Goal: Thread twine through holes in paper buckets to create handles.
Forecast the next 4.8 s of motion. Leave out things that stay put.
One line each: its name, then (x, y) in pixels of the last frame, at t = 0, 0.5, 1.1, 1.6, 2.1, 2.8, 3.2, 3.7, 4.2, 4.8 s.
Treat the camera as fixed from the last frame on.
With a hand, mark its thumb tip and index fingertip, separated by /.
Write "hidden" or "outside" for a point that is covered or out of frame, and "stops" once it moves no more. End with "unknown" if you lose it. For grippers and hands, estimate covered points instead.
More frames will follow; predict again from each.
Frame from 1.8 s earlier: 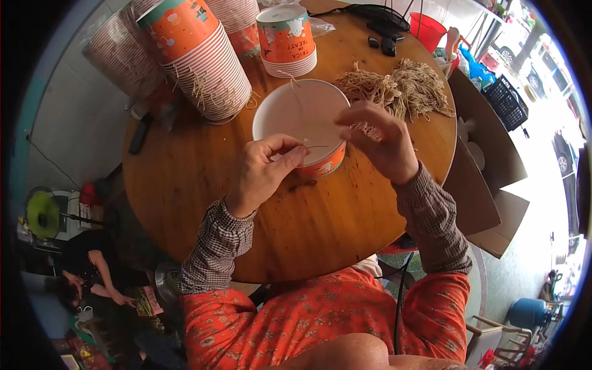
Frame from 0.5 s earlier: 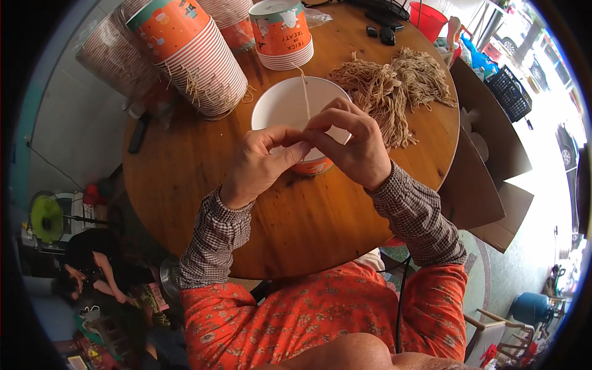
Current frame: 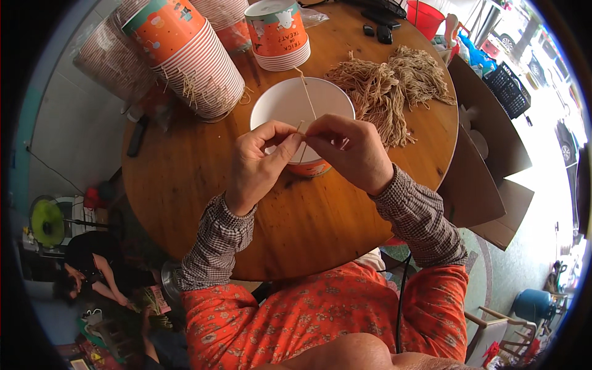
orange Halloween paper bucket: (302, 123) (306, 125) (307, 119) (311, 126) (315, 128) (320, 134) (317, 129) (296, 88) (151, 9) (168, 22)
piece of tan twine: (313, 113) (316, 113) (305, 114) (318, 116) (323, 112) (354, 96) (335, 148) hidden hidden hidden
left hand: (298, 136)/(301, 136) (297, 137)/(298, 132) (287, 130)/(300, 131) (304, 146)/(303, 142) (317, 143)/(314, 132) (316, 172)/(312, 169) (305, 171)/(304, 167) (239, 83)/(235, 78) (123, 45)/(127, 48) (147, 12)/(135, 5)
right hand: (313, 143)/(312, 139) (315, 144)/(315, 137) (309, 142)/(305, 131) (323, 130)/(321, 123) (330, 128)/(331, 124) (372, 74)/(370, 68) (371, 136)/(367, 125) (364, 132)/(361, 113) (348, 140)/(341, 130) (345, 152)/(339, 138)

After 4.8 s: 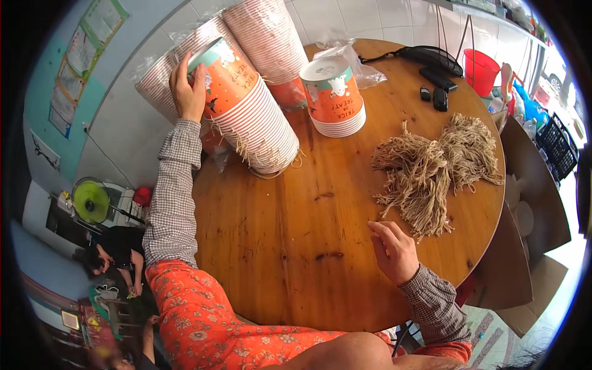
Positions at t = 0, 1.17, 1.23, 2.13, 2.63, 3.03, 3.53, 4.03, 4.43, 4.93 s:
orange Halloween paper bucket: (331, 90) (331, 90) (329, 94) (337, 169) (339, 205) (323, 201) (325, 201) (305, 204) stops
piece of tan twine: hidden hidden hidden hidden hidden hidden (413, 162) (370, 212) (352, 222) (345, 221)
left hand: (202, 65)/(191, 53) (338, 140)/(335, 127) (340, 140)/(338, 127) (339, 139)/(337, 125) (313, 150)/(315, 147) (294, 159)/(295, 154) (286, 169)/(285, 163) (251, 178)/(261, 171) (303, 271)/(308, 262) (289, 259)/(287, 263)
right hand: (377, 238)/(373, 225) (339, 108)/(336, 94) (329, 90)/(328, 77) outside (366, 193)/(365, 194) (430, 167)/(431, 164) (398, 174)/(395, 172) (326, 270)/(323, 263) (325, 256)/(326, 247) (324, 266)/(331, 258)

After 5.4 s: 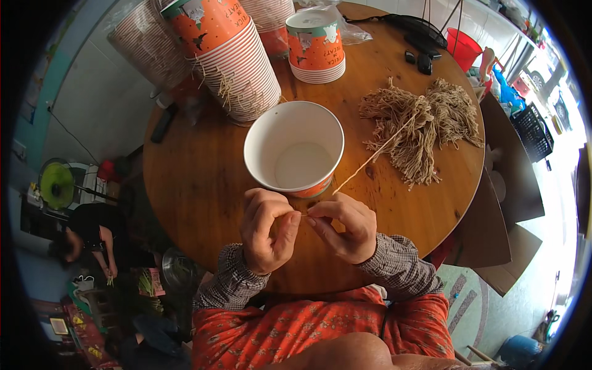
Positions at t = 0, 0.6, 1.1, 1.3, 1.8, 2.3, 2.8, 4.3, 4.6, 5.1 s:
orange Halloween paper bucket: (294, 149) (294, 149) (294, 149) (294, 149) (293, 147) (296, 159) (294, 160) (274, 160) (276, 157) (279, 141)
piece of tan twine: (356, 172) (358, 169) (371, 157) (369, 157) (347, 162) (375, 161) (374, 160) (359, 165) (360, 164) (369, 147)
left hand: (296, 211)/(291, 214) (303, 198)/(300, 194) (331, 170)/(321, 175) (332, 174)/(325, 171) (292, 196)/(295, 172) (300, 177)/(305, 160) (304, 182)/(310, 163) (306, 177)/(309, 171) (310, 174)/(310, 171) (311, 146)/(313, 143)
right hand: (310, 221)/(314, 211) (320, 208)/(325, 200) (340, 188)/(346, 184) (342, 181)/(349, 173) (356, 167)/(357, 165) (339, 176)/(338, 177) (338, 176)/(336, 179) (316, 182)/(320, 176) (317, 179)/(321, 176) (318, 153)/(320, 144)

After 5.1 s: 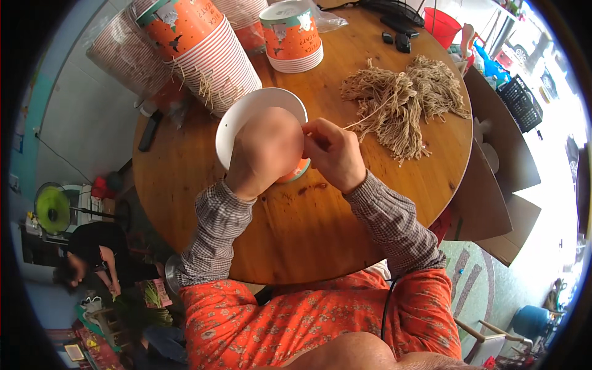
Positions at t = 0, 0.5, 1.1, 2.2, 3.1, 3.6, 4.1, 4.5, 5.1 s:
orange Halloween paper bucket: (263, 132) (294, 101) (295, 98) (298, 104) (317, 99) (318, 102) (265, 146) (255, 153) (260, 150)
piece of tan twine: (352, 126) (339, 122) (325, 118) (340, 125) (342, 154) (338, 164) (323, 166) (309, 149) (346, 140)
left hand: (294, 132)/(295, 128) (308, 121)/(307, 110) (294, 100)/(296, 102) (329, 128)/(335, 128) (308, 114)/(309, 107) (309, 141)/(312, 134) (303, 162)/(303, 157) (298, 155)/(299, 149) (305, 162)/(306, 155)
right hand: (302, 138)/(303, 130) (318, 116)/(316, 110) (331, 119)/(330, 107) (331, 106)/(330, 95) (360, 115)/(360, 111) (336, 141)/(346, 132) (324, 152)/(322, 136) (310, 166)/(313, 161) (321, 165)/(319, 162)

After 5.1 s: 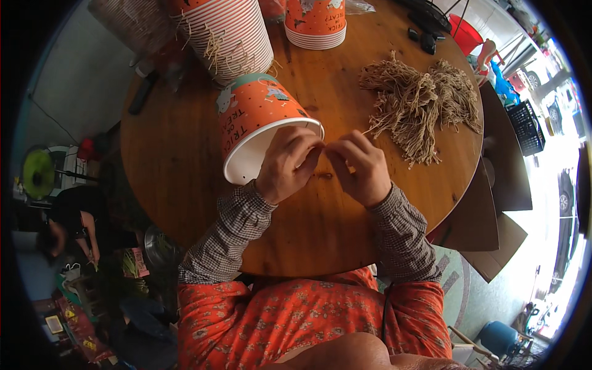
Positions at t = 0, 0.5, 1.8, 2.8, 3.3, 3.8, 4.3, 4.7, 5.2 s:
piece of tan twine: (364, 132) (325, 146) (331, 151) (324, 148) (323, 148) (323, 149) (324, 151) (323, 148) (334, 150)
left hand: (315, 148)/(318, 141) (318, 150)/(322, 145) (323, 155)/(327, 151) (316, 151)/(318, 148) (315, 151)/(315, 144) (315, 155)/(317, 146) (311, 148)/(319, 150) stops
right hand: (332, 155)/(331, 151) (332, 156)/(326, 148) (332, 152)/(332, 141) (327, 159)/(332, 153) (325, 161)/(330, 154) (330, 159)/(332, 151) (329, 156)/(329, 146) (328, 156)/(328, 146) (343, 140)/(343, 140)

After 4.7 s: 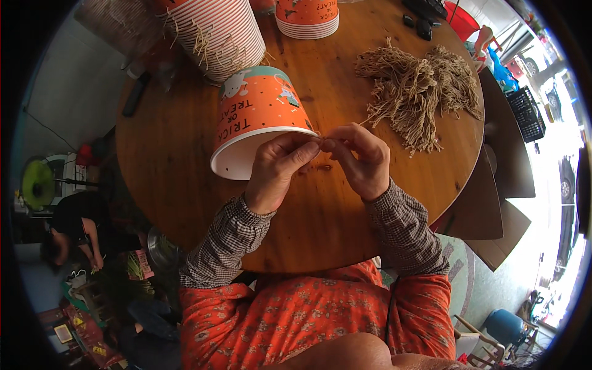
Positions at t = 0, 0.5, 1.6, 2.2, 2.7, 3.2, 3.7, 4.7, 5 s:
orange Halloween paper bucket: (261, 120) (261, 121) (283, 124) (286, 128) (294, 108) (313, 109) (277, 95) (243, 93) (243, 93)
piece of tan twine: (320, 139) (332, 141) (355, 150) (370, 144) (358, 144) (365, 145) (315, 94) (284, 103) (289, 102)
left hand: (311, 144)/(318, 142) (313, 147)/(318, 144) (328, 163)/(330, 156) (330, 166)/(332, 161) (261, 148)/(266, 150) (285, 166)/(288, 161) (217, 68)/(225, 56) (313, 157)/(315, 156) (307, 162)/(305, 160)
right hand: (325, 147)/(326, 137) (341, 130)/(340, 130) (380, 125)/(388, 115) (412, 109)/(417, 104) (405, 117)/(404, 110) (415, 113)/(411, 110) (395, 131)/(393, 128) (342, 104)/(337, 113) (319, 145)/(318, 140)

